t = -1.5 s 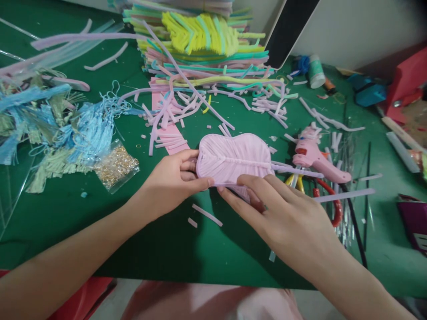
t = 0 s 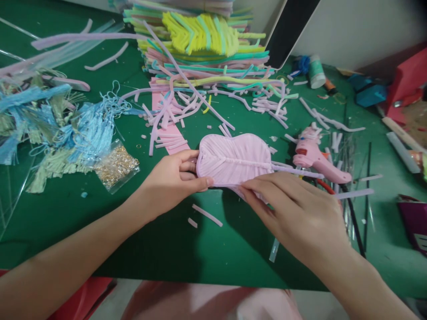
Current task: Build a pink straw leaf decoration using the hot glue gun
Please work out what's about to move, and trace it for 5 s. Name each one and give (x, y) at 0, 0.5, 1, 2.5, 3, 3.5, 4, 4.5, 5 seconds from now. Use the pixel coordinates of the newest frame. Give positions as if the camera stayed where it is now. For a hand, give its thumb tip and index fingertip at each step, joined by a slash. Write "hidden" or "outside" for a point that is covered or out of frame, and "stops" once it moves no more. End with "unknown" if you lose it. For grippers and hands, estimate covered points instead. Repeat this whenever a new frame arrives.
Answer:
left hand: (217, 185)/(214, 157) (219, 186)/(212, 159) (204, 192)/(211, 176) (207, 216)/(217, 181) (209, 223)/(217, 182) (211, 222)/(218, 181) (213, 222)/(220, 181) (215, 220)/(220, 181) (217, 187)/(221, 177)
right hand: (248, 189)/(247, 191) (249, 187)/(247, 191) (245, 188)/(242, 192) (244, 185)/(238, 186) (245, 186)/(238, 188) (254, 199)/(243, 193) (248, 202)/(239, 193) stops

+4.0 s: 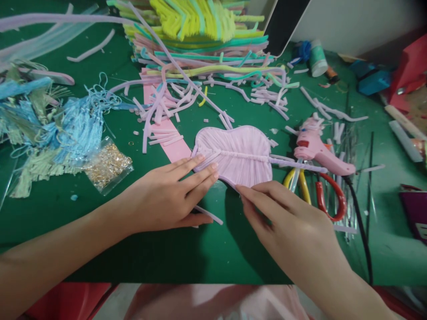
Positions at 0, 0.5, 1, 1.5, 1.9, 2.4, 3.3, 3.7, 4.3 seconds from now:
left hand: (212, 221)/(218, 178) (215, 219)/(219, 178) (216, 184)/(219, 173) (216, 171)/(216, 176) (217, 170)/(216, 177) (220, 169)/(221, 171) (225, 171)/(223, 177) stops
right hand: (248, 199)/(239, 189) (250, 197)/(239, 190) (249, 197)/(239, 188) (247, 199)/(239, 188) (247, 200)/(238, 189) (248, 200)/(238, 187) (251, 200)/(240, 189) (260, 209)/(252, 199) (258, 207)/(249, 201)

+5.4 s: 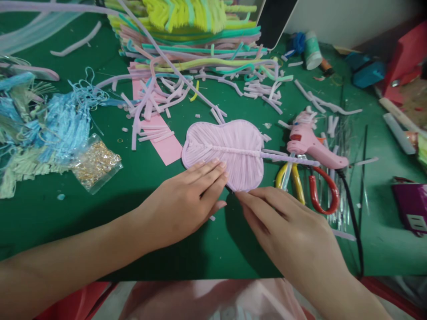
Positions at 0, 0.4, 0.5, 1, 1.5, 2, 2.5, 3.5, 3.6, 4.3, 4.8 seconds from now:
pink pipe-cleaner leaf: (224, 150) (224, 150) (224, 151) (224, 150) (224, 150) (226, 151) (243, 141) (215, 87) (207, 71) (200, 65) (209, 69)
pink hot glue gun: (305, 140) (305, 140) (305, 140) (305, 140) (305, 140) (305, 140) (305, 140) (305, 140) (305, 140) (304, 137) outside
left hand: (224, 201)/(227, 177) (227, 203)/(226, 179) (227, 203)/(227, 178) (232, 223)/(233, 183) (233, 223)/(236, 180) (205, 128)/(195, 101) (212, 84)/(210, 93) (207, 100)/(207, 77) (195, 84)/(196, 55) (198, 80)/(184, 44) (212, 76)/(190, 42)
right hand: (252, 204)/(240, 196) (258, 210)/(241, 197) (264, 215)/(245, 200) (271, 216)/(250, 204) (269, 215)/(249, 203) (325, 186)/(318, 189) (296, 167)/(292, 162) outside (392, 135)/(380, 152) (316, 158)/(311, 136) outside/(399, 142)

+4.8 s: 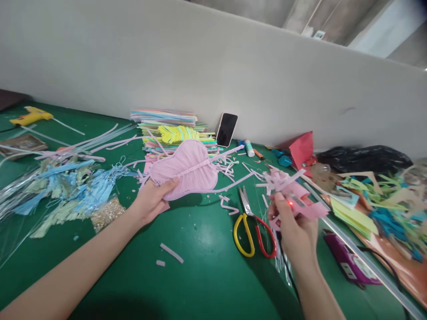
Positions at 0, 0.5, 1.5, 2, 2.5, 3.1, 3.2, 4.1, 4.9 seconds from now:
pink pipe-cleaner leaf: (184, 172) (193, 179) stops
pink hot glue gun: (294, 196) (264, 205) (257, 205) (257, 205) (257, 205) (259, 205) (258, 204) stops
left hand: (183, 177)/(179, 160) (189, 184)/(183, 164) (190, 186)/(186, 167) (189, 185)/(184, 166) (189, 185)/(182, 164) (189, 185)/(181, 162) (189, 185)/(181, 161) (189, 186)/(181, 161) (189, 184)/(184, 166)
right hand: (276, 195)/(272, 204) (242, 208)/(253, 228) (244, 213)/(252, 222) (244, 215)/(254, 225) (245, 214)/(256, 223) (245, 216)/(257, 225) (245, 215)/(253, 222) (246, 214)/(251, 219) (244, 211)/(250, 220)

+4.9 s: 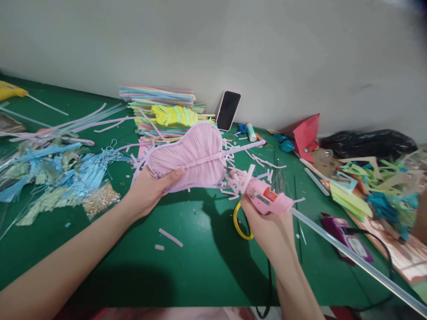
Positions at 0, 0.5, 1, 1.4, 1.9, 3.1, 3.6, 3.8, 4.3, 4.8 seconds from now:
pink hot glue gun: (260, 190) (258, 192) (259, 192) (258, 193) (261, 195) (249, 201) (244, 201) (247, 200) (250, 199) (247, 200)
right hand: (246, 196)/(253, 205) (247, 203)/(256, 212) (248, 203)/(253, 207) (248, 202)/(253, 208) (248, 204)/(256, 212) (244, 211)/(247, 220) (240, 212)/(243, 216) (242, 212)/(244, 216) (243, 210)/(252, 218) (242, 213)/(252, 221)

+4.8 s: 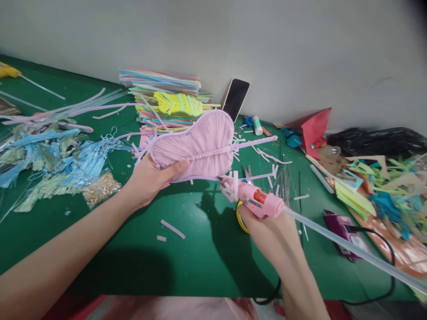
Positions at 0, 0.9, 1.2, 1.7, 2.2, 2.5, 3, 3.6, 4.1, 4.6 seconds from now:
pink hot glue gun: (252, 195) (254, 194) (257, 193) (279, 191) (274, 194) (263, 195) (259, 195) (260, 196) (265, 193) (267, 192)
right hand: (246, 207)/(257, 216) (249, 207)/(258, 217) (250, 206)/(259, 217) (262, 199)/(268, 207) (254, 199)/(262, 218) (251, 203)/(262, 213) (250, 207)/(260, 214) (252, 208)/(264, 218) (254, 204)/(266, 214) (253, 202)/(263, 210)

